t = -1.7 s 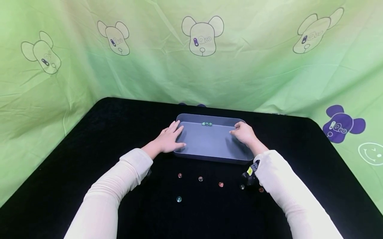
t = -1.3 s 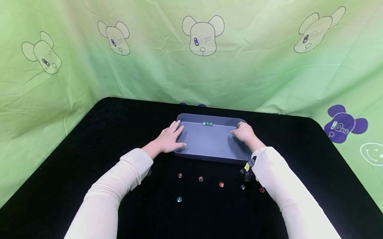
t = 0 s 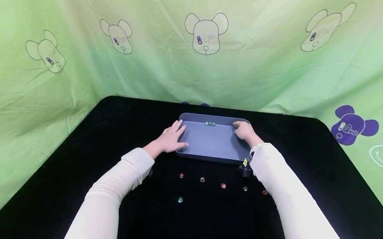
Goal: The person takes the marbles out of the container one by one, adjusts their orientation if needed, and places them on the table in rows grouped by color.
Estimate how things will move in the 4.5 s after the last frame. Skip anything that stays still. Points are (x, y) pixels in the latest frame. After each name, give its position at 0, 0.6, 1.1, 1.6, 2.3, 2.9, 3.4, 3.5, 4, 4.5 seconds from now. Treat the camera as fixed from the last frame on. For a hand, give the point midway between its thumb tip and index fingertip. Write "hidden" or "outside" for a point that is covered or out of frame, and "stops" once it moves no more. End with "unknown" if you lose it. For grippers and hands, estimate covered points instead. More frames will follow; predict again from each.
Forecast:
green glass marble: (236, 127) (231, 129) (230, 132) (228, 131) (218, 132) (209, 144) (209, 154) (210, 157) (211, 174) (205, 189)
right hand: (244, 127) (242, 130) (241, 131) (237, 131) (228, 133) (219, 146) (219, 156) (220, 158) (221, 176) (215, 190)

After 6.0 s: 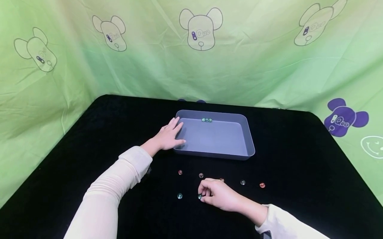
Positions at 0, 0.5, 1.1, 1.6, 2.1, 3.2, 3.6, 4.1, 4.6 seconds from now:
right hand: (211, 198) (212, 194) (216, 171) (220, 149) (221, 138) (223, 125) (222, 124) (221, 121) (222, 120)

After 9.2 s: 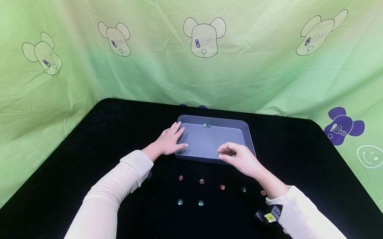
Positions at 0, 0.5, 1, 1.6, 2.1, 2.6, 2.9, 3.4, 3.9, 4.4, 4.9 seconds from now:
green glass marble: (219, 154) (224, 177) (223, 197) (222, 210) stops
right hand: (228, 154) (233, 177) (232, 197) (231, 213) (231, 215) (231, 209) (230, 194) (231, 164) (227, 146) (225, 132) (224, 127)

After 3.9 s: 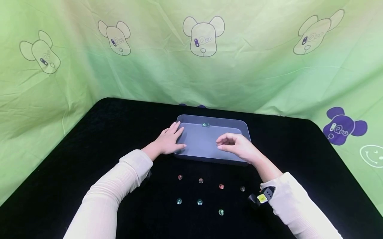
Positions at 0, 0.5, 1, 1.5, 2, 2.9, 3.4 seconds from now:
right hand: (227, 145) (224, 132) (223, 126) (222, 124) (220, 124) (218, 126) (218, 127)

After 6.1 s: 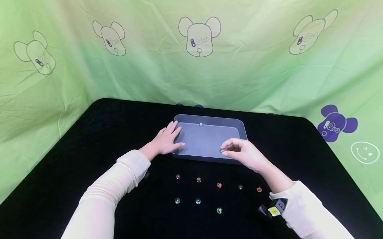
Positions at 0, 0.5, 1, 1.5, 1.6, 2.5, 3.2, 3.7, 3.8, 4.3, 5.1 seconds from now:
green glass marble: (222, 151) (231, 168) (235, 183) (239, 199) (240, 201) (245, 212) stops
right hand: (232, 151) (241, 169) (246, 184) (249, 200) (251, 202) (255, 213) (256, 209) (253, 190) (251, 185) (245, 161) (234, 138)

